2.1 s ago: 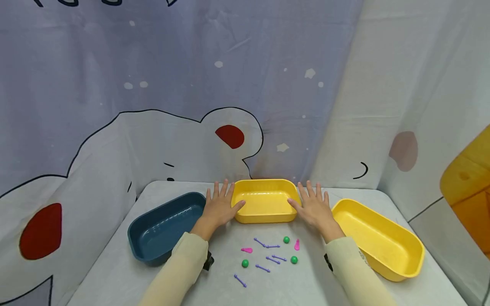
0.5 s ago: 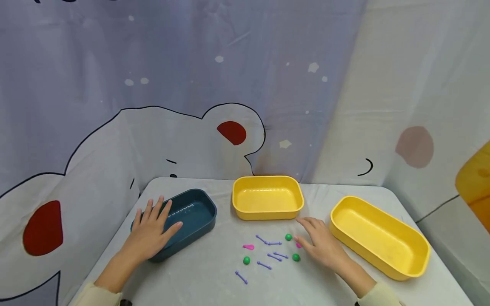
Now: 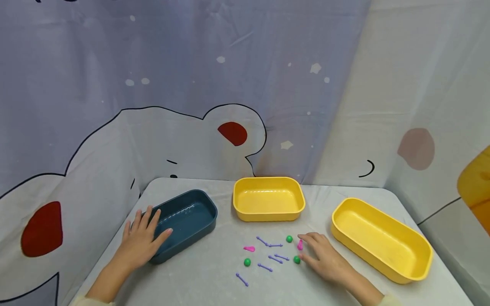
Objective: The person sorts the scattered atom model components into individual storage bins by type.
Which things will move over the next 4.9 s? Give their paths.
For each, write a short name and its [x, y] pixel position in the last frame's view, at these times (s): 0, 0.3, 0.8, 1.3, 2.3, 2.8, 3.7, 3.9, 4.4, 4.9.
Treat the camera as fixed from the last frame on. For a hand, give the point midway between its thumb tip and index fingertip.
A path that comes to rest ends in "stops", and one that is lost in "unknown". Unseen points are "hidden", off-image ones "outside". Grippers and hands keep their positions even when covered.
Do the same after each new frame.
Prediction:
small green ball: [296, 259] [296, 259] [296, 259] [298, 260] [289, 252] [275, 242] [247, 231] [240, 229] [224, 224] [210, 217]
right hand: [294, 243] [293, 250] [292, 256] [291, 260] [284, 250] [270, 240] [245, 230] [239, 227] [224, 221] [212, 213]

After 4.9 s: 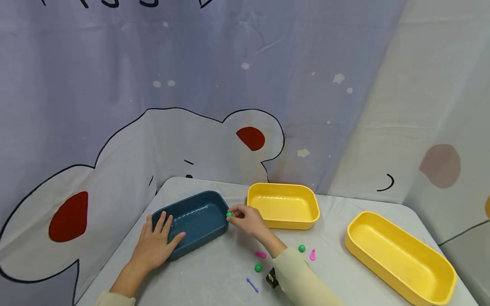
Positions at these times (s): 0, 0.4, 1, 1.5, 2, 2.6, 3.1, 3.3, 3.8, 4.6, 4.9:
small green ball: [229, 215] [219, 206] [209, 203] [190, 216] [190, 216] hidden hidden hidden hidden hidden hidden
right hand: [226, 215] [216, 206] [208, 202] [212, 199] [231, 205] [245, 224] [258, 237] [260, 242] [258, 255] [255, 267] [254, 268]

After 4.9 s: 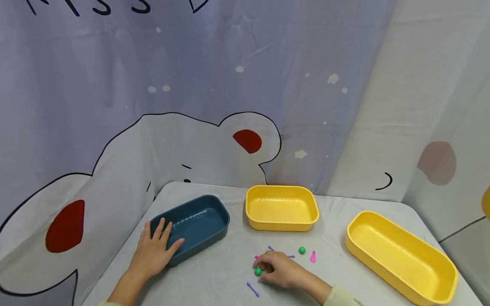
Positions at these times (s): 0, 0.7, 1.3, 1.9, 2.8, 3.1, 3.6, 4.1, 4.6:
small green ball: [258, 271] [256, 268] [243, 254] [227, 235] [208, 213] [204, 210] [204, 206] [201, 209] [196, 214]
right hand: [254, 272] [252, 268] [240, 255] [225, 236] [208, 212] [205, 208] [204, 207] [207, 204] [208, 205]

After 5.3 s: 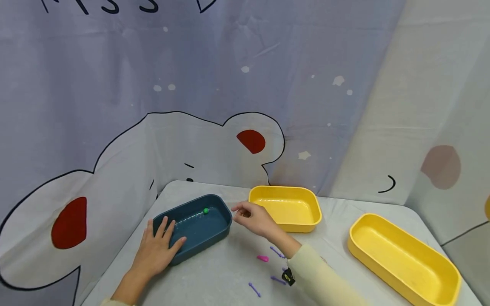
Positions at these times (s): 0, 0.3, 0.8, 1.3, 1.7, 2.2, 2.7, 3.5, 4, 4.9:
small green ball: [304, 251] [304, 251] [304, 251] [304, 251] [304, 251] [304, 251] [304, 252] [304, 251] [300, 245] [276, 232]
right hand: [231, 213] [245, 218] [269, 227] [284, 232] [294, 238] [299, 245] [301, 250] [300, 251] [297, 244] [272, 232]

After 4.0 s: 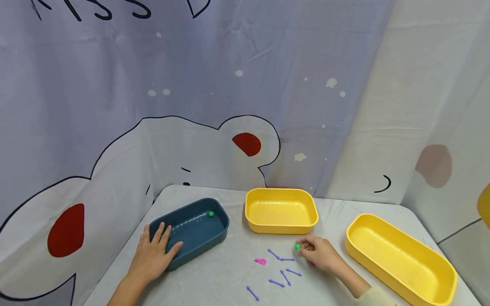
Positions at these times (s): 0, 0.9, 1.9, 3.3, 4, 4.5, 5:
small green ball: [298, 247] [273, 234] [246, 223] [210, 214] [201, 212] [202, 219] [202, 219]
right hand: [294, 246] [269, 234] [243, 222] [208, 213] [199, 210] [203, 211] [217, 218]

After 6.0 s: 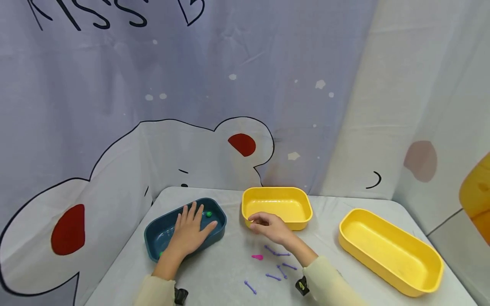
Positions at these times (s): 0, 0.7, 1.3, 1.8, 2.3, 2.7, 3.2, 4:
left hand: [208, 212] [228, 208] [237, 207] unknown
right hand: [247, 222] [267, 228] [276, 234] [281, 242] [283, 248] [284, 251] stops

